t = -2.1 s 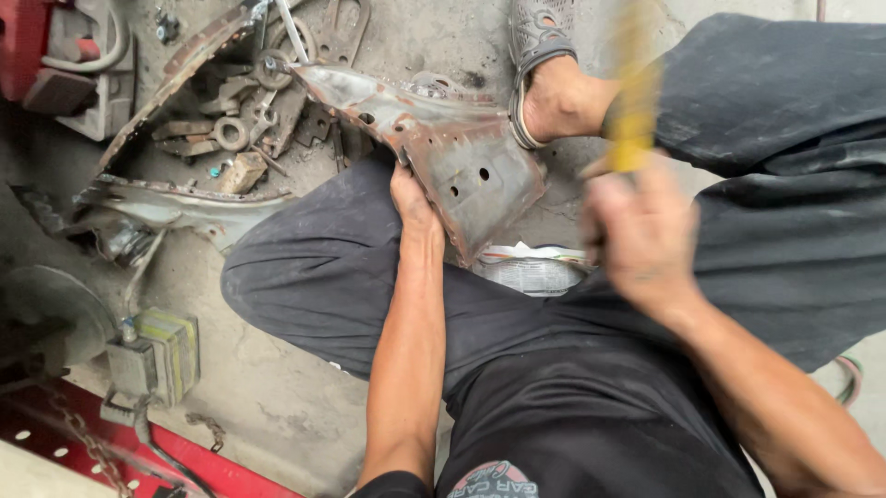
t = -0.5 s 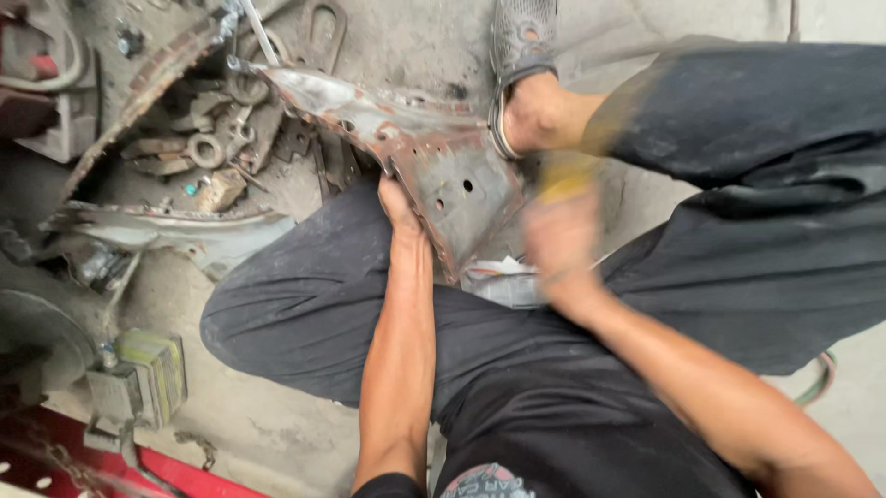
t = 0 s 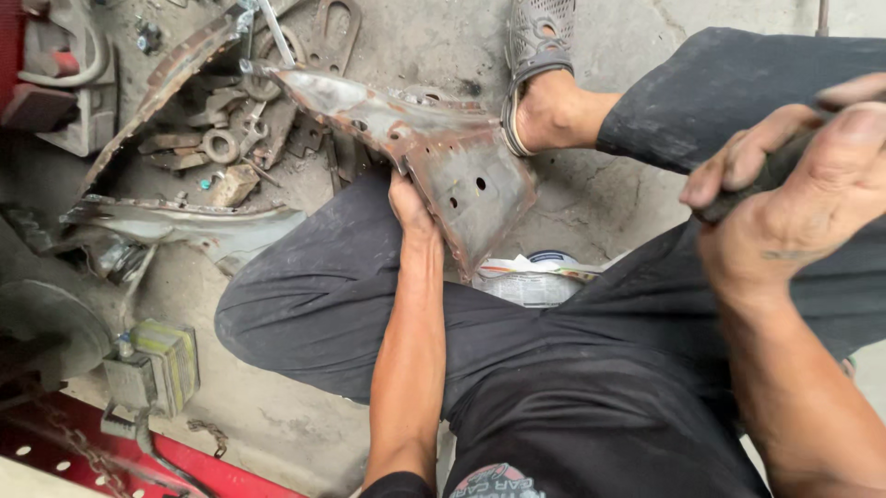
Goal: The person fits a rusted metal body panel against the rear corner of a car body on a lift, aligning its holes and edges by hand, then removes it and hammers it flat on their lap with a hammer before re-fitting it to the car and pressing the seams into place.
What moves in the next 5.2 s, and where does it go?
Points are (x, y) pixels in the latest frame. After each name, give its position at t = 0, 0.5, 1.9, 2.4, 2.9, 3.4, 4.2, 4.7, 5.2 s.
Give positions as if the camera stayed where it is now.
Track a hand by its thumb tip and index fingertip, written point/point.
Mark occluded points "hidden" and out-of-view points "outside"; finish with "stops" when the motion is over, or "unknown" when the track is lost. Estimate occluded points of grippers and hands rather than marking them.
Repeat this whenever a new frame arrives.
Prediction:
yellow-handled hammer: (775, 166) (654, 85) (582, 125) (507, 182) (508, 177) (502, 191) (760, 104) (695, 85) (681, 103)
small steel dolly block: hidden (405, 169) hidden (427, 202) (421, 208) (414, 213) (425, 204) stops
left hand: (396, 145)/(419, 128) (392, 145)/(414, 125) (407, 152)/(428, 130) (399, 175)/(431, 166) (396, 168)/(417, 155) (390, 177)/(412, 160) (400, 167)/(424, 157) (400, 165)/(420, 153) (407, 171)/(426, 160)
right hand: (754, 131)/(712, 136) (632, 158)/(623, 161) (569, 193)/(573, 211) (527, 230)/(524, 241) (523, 232)/(525, 240) (513, 245)/(526, 246) (684, 172)/(661, 176) (644, 170)/(626, 176) (618, 192)/(606, 196)

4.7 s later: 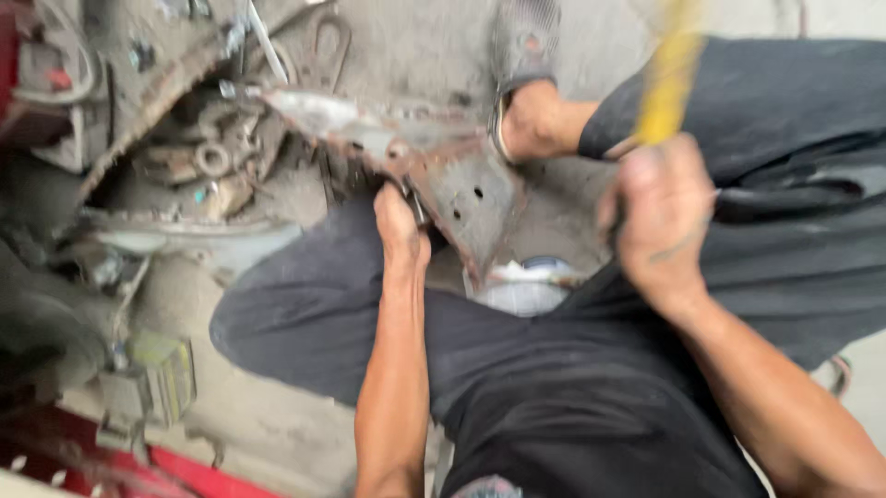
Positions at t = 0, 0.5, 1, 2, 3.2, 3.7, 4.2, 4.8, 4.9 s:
rusted metal body panel: (422, 162) (418, 165) (419, 166) (415, 159) (401, 170) (338, 212) (290, 249) outside outside
yellow-handled hammer: (667, 90) (656, 105) (560, 152) (484, 206) (469, 27) stops
small steel dolly block: (415, 205) (414, 209) (416, 209) (421, 210) hidden hidden hidden (355, 152) (355, 152)
left hand: (390, 173)/(409, 161) (397, 179)/(415, 167) (403, 176)/(420, 166) (390, 181)/(408, 165) (363, 153)/(360, 131) (332, 302)/(291, 268) (353, 417)/(273, 386) outside outside
right hand: (624, 174)/(607, 180) (600, 196)/(590, 199) (528, 222)/(534, 221) (512, 239)/(523, 231) (481, 212)/(502, 202) (483, 229)/(485, 221) (510, 200)/(477, 154) unknown

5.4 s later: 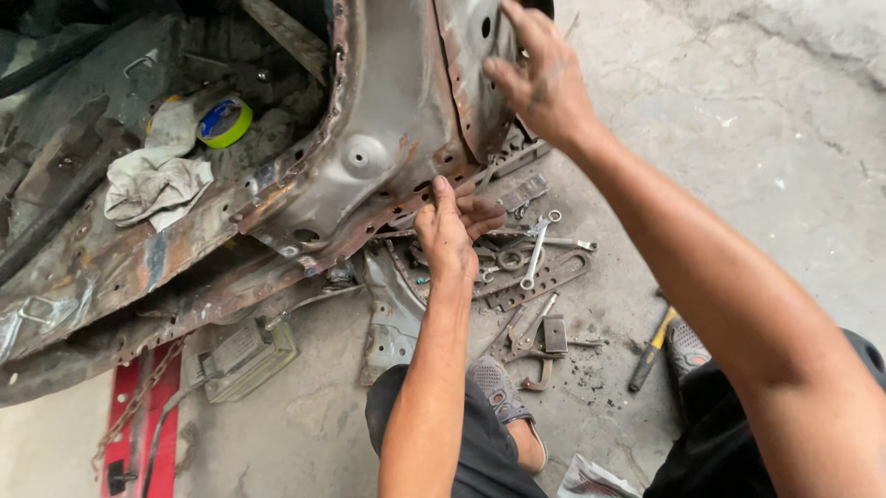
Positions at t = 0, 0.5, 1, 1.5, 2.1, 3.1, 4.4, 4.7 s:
rusted metal body panel: (415, 90) (410, 67) (409, 57) (411, 57) (397, 55) (409, 42) (409, 23) (404, 23)
left hand: (436, 182)/(468, 193) (393, 163)/(380, 145) (332, 131)/(326, 98) (335, 125)/(327, 88) (329, 124)/(311, 59) (409, 84)/outside stops
right hand: (482, 67)/(507, 5) (467, 132)/(487, 74) (477, 136)/(492, 101) (481, 140)/(494, 104) (478, 138)/(489, 107) (435, 144)/(463, 77) (419, 126)/(442, 38) (419, 131)/(441, 47)

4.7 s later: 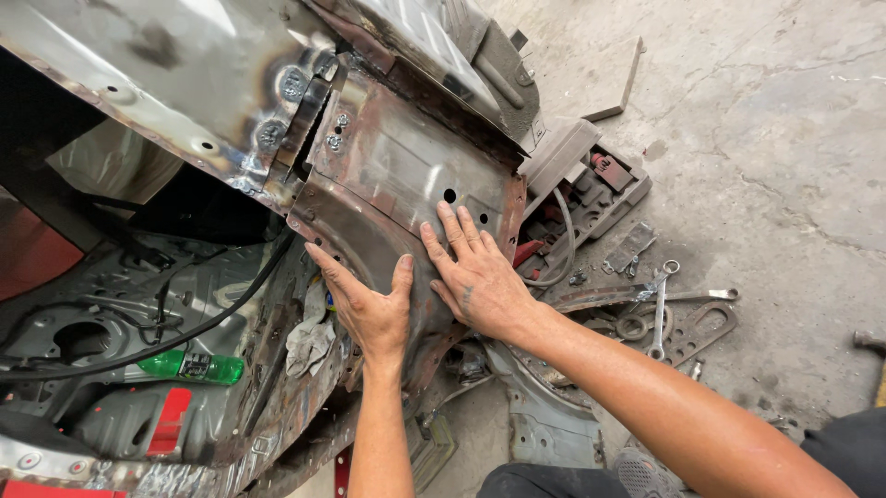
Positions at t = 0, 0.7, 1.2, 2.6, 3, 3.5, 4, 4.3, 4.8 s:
left hand: (411, 258)/(308, 245) (413, 253)/(316, 242) (358, 251)/(326, 235) (403, 235)/(313, 220) (402, 237)/(314, 226) stops

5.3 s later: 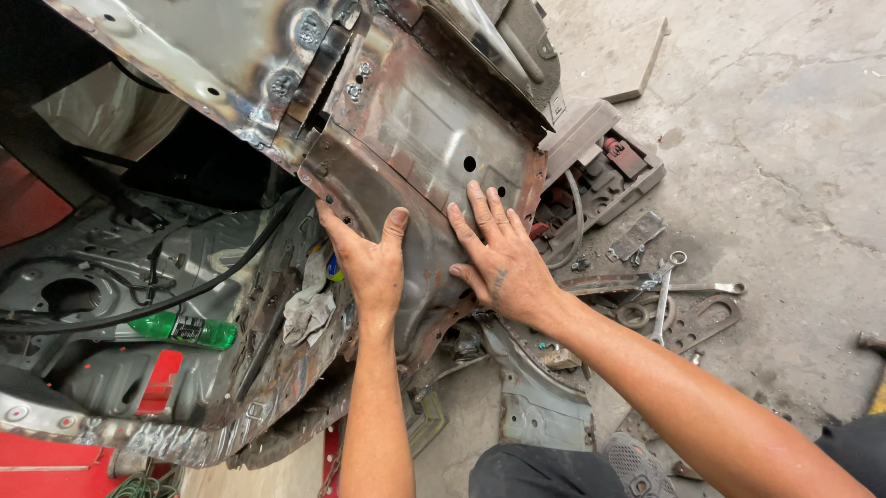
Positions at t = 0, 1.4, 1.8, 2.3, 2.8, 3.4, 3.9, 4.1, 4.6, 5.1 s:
left hand: (406, 208)/(318, 192) (393, 201)/(335, 183) (394, 200)/(337, 184) (394, 200)/(337, 181) (395, 197)/(337, 184) (394, 199)/(336, 183) (394, 200)/(337, 184) (393, 200)/(330, 181) (375, 208)/(344, 208) (378, 208)/(361, 213)

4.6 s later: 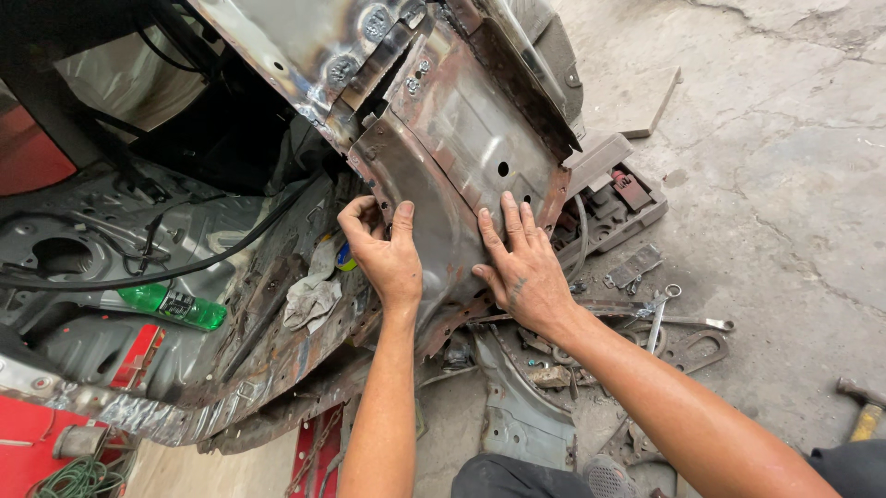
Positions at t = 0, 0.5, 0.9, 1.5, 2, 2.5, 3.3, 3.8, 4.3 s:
rusted metal body panel: (450, 195) (450, 194) (450, 192) (452, 194) (455, 193) (453, 195) (469, 203) (446, 226) (435, 244)
left hand: (408, 202)/(378, 199) (410, 203)/(392, 206) (412, 197)/(373, 181) (411, 196)/(396, 201) (412, 196)/(394, 201) (413, 199)/(400, 197) (329, 323)/(336, 311) (377, 339)/(373, 329) (387, 344)/(379, 338)
right hand: (476, 269)/(483, 211) (477, 269)/(483, 210) (479, 266)/(485, 207) (482, 265)/(487, 207) (480, 266)/(485, 208) (482, 265)/(487, 208) (480, 246)/(455, 203) (506, 241)/(469, 197) (484, 246)/(456, 199)

